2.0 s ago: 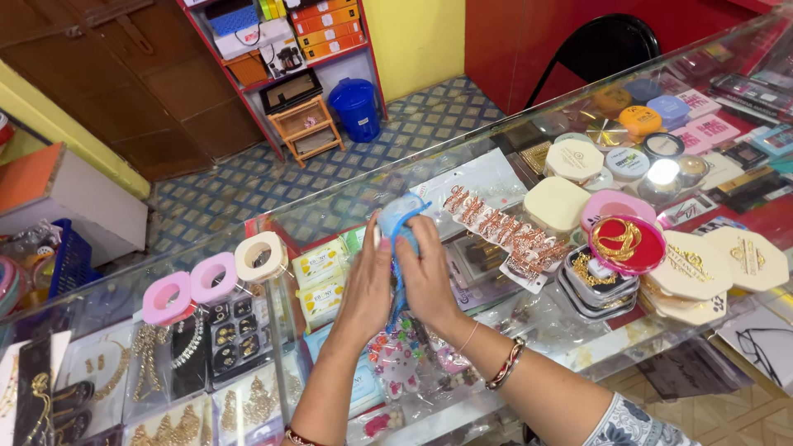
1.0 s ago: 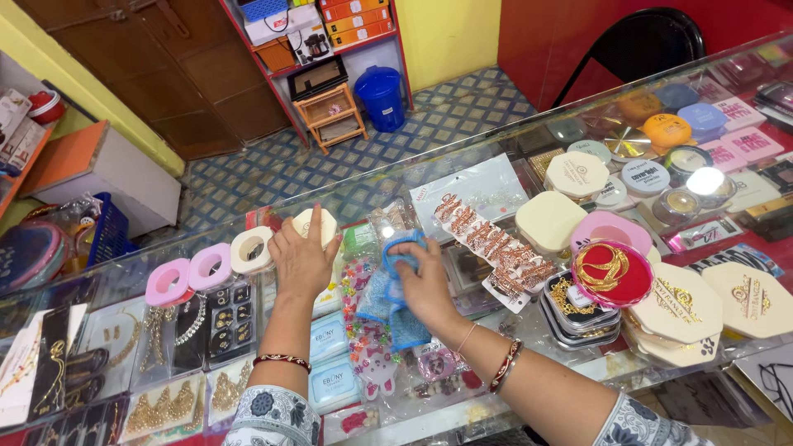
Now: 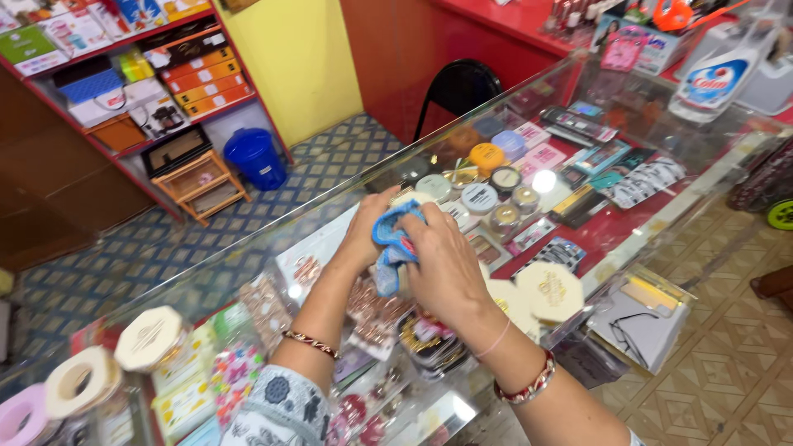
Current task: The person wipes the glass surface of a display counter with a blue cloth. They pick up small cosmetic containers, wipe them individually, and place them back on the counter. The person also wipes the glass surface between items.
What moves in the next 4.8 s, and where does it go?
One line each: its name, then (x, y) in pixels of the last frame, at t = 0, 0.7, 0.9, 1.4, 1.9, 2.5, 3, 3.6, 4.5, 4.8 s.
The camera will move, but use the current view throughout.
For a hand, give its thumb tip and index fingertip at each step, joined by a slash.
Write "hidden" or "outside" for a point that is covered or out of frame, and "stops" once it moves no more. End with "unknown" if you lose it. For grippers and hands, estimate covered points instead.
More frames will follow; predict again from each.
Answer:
blue cloth: (395, 242) (446, 215) (409, 223) (266, 356) (220, 352) (215, 352) (242, 341) (225, 341) (275, 345) (247, 330)
small cream octagonal bangle box: (413, 203) (400, 190) (347, 212) (232, 361) (219, 379) (210, 373) (221, 366) (226, 376) (222, 355) (230, 350)
left hand: (408, 221)/(401, 183) (420, 209)/(387, 170) (365, 230)/(333, 187) (251, 373)/(181, 333) (251, 388)/(165, 348) (239, 373)/(152, 345) (241, 387)/(159, 347) (249, 383)/(169, 342) (234, 358)/(204, 332) (231, 350)/(243, 318)
right hand: (412, 258)/(401, 228) (463, 236)/(447, 196) (424, 240)/(412, 196) (289, 372)/(263, 332) (220, 373)/(216, 342) (218, 383)/(216, 350) (237, 383)/(242, 339) (208, 364)/(227, 341) (271, 334)/(279, 303) (253, 343)/(251, 311)

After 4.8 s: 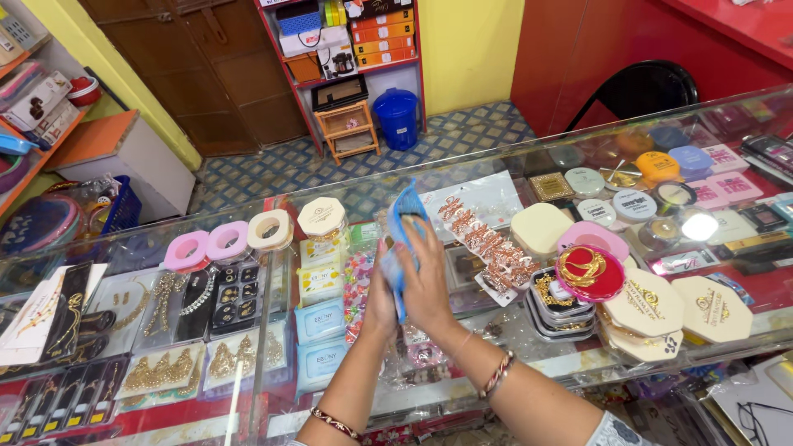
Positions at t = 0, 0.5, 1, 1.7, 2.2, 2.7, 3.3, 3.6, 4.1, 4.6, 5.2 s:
blue cloth: (400, 242) (407, 246) (423, 252) (422, 259) (422, 318) (431, 303) (431, 308) (452, 310) (513, 371) (561, 391) (610, 363)
small cream octagonal bangle box: (377, 254) (390, 251) (402, 248) (404, 256) (411, 237) (391, 213) (388, 210) (379, 218) stops
cream octagonal box with gold lettering: (643, 301) (643, 301) (643, 301) (643, 301) (643, 301) (643, 301) (643, 301) (643, 301) (643, 301) (643, 301) (687, 266)
cream octagonal box with black marking: (642, 336) (642, 336) (642, 336) (642, 336) (642, 336) (642, 336) (642, 336) (642, 336) (642, 336) (642, 336) (679, 303)
stack of jewelry boxes with red top: (579, 286) (579, 286) (579, 286) (579, 286) (579, 286) (579, 286) (579, 286) (579, 286) (579, 286) (612, 275) (630, 251)
pink rounded-square bangle box: (592, 243) (592, 243) (592, 243) (592, 243) (592, 243) (592, 243) (592, 243) (592, 243) (592, 243) (592, 243) (614, 216)
left hand: (379, 254)/(388, 235) (389, 242)/(412, 243) (384, 236)/(394, 236) (400, 234)/(401, 230) (428, 249)/(401, 206) (411, 230)/(392, 184) (410, 226)/(389, 188) (419, 222)/(382, 172) (622, 319)/(622, 231) (662, 350)/(689, 279) (693, 303)/(706, 245)
right hand: (403, 253)/(406, 228) (410, 261)/(411, 236) (404, 279)/(427, 228) (399, 288)/(426, 232) (405, 286)/(400, 278) (413, 312)/(441, 262) (428, 306)/(424, 279) (459, 301)/(447, 289) (509, 352)/(494, 338) (541, 370)/(522, 353) (588, 349)/(559, 337)

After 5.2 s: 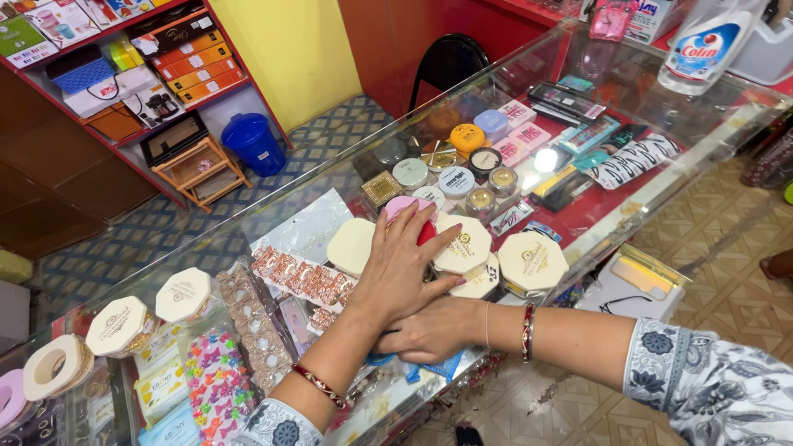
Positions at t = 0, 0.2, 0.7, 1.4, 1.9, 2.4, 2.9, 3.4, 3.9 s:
blue cloth: (424, 359) (431, 337) (435, 287) (387, 258) (299, 307) (290, 288) (258, 317) (232, 326) (244, 312)
plain cream rounded-square box: (354, 245) (354, 245) (373, 246) (302, 243) (220, 345) (258, 315) (256, 317) (261, 310) (253, 316)
cream octagonal box with gold lettering: (461, 244) (464, 224) (469, 191) stops
cream octagonal box with black marking: (472, 275) (476, 253) (480, 218) stops
stack of jewelry boxes with red top: (424, 242) (428, 225) (422, 197) stops
pink rounded-square bangle box: (406, 212) (409, 198) (413, 162) stops
brown and white henna stencil sheet: (310, 281) (310, 281) (310, 281) (310, 281) (307, 273) (339, 268) stops
left hand: (461, 283)/(458, 226) (468, 260)/(461, 207) (386, 237)/(373, 182) (321, 274)/(255, 208) (236, 376)/(165, 324) (276, 347)/(197, 291) (254, 332)/(181, 295) (247, 333)/(178, 294) (259, 332)/(177, 295)
right hand: (403, 354)/(376, 353) (416, 333)/(390, 332) (433, 286)/(411, 277) (387, 238)/(381, 225) (299, 304)/(284, 288) (295, 270)/(276, 247) (240, 302)/(240, 276) (232, 346)/(227, 312) (236, 312)/(240, 277)

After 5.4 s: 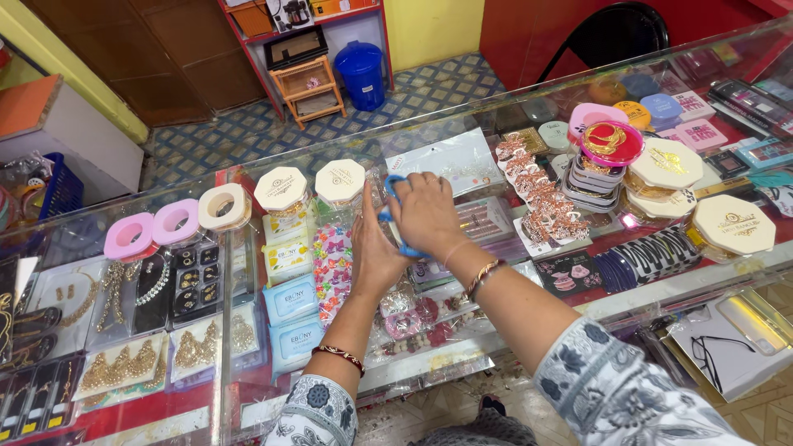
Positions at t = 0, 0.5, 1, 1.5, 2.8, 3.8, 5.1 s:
blue cloth: (396, 214) (411, 221) (437, 216) (396, 220) (397, 240) (393, 236) (405, 231)
plain cream rounded-square box: hidden (403, 229) (417, 220) (393, 230) hidden hidden (387, 236)
left hand: (424, 244)/(362, 182) (423, 250)/(384, 180) (428, 242)/(403, 186) (413, 238)/(369, 182) (407, 243)/(398, 227) (404, 235)/(393, 229) (399, 234)/(389, 214)
right hand: (390, 201)/(398, 189) (395, 206)/(416, 190) (437, 187)/(443, 178) (387, 216)/(395, 197) (389, 238)/(398, 214) (380, 235)/(386, 216) (403, 194)/(405, 192)

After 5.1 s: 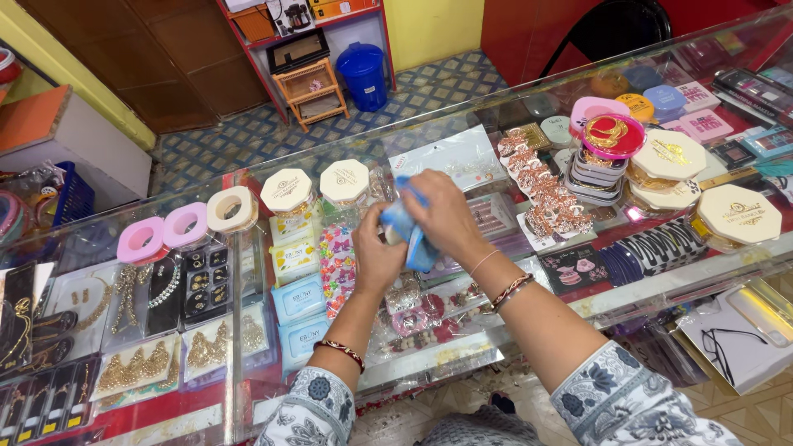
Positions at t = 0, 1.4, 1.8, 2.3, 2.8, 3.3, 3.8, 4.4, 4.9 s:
blue cloth: (409, 227) (428, 221) (422, 199) (425, 201) (496, 166) (758, 171) (766, 165) (685, 120) (416, 228)
plain cream rounded-square box: (392, 232) (405, 184) (400, 164) stops
cream octagonal box with gold lettering: (667, 154) (667, 154) (667, 154) (667, 154) (667, 154) (667, 154) (679, 155) (590, 145) (408, 244)
left hand: (404, 230)/(393, 210) (381, 208)/(381, 193) (399, 210)/(391, 188) (412, 215)/(397, 183) (488, 169)/(475, 137) (646, 210)/(714, 101) (652, 194)/(692, 126) (588, 187)/(597, 92) (421, 248)/(376, 179)
right hand: (406, 189)/(408, 188) (424, 216)/(419, 179) (423, 191)/(410, 162) (427, 182)/(424, 147) (485, 178)/(493, 139) (752, 167)/(790, 157) (765, 165)/outside (685, 130)/(704, 111) (407, 258)/(409, 222)

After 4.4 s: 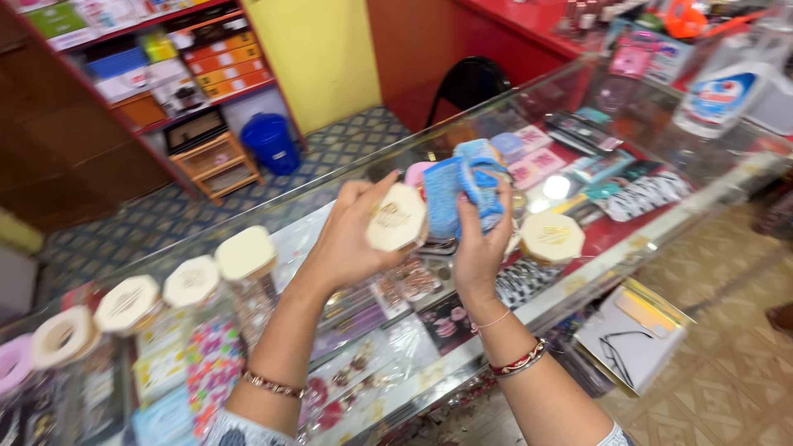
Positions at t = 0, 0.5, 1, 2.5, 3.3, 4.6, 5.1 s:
blue cloth: (463, 188) (269, 317) (251, 298) (207, 324) (196, 321) (253, 306) (223, 315)
cream octagonal box with gold lettering: (396, 218) (262, 336) (246, 326) hidden hidden (238, 326) (237, 335)
left hand: (404, 257)/(390, 172) (278, 337)/(214, 277) (275, 334)/(198, 287) (278, 331)/(253, 299) (268, 329)/(263, 313) (260, 329)/(224, 317) (267, 327)/(228, 313)
right hand: (464, 197)/(477, 178) (260, 352)/(262, 311) (246, 308)/(253, 280) (221, 333)/(218, 310) (205, 341)/(205, 313) (255, 288)/(247, 288) (234, 312)/(233, 291)

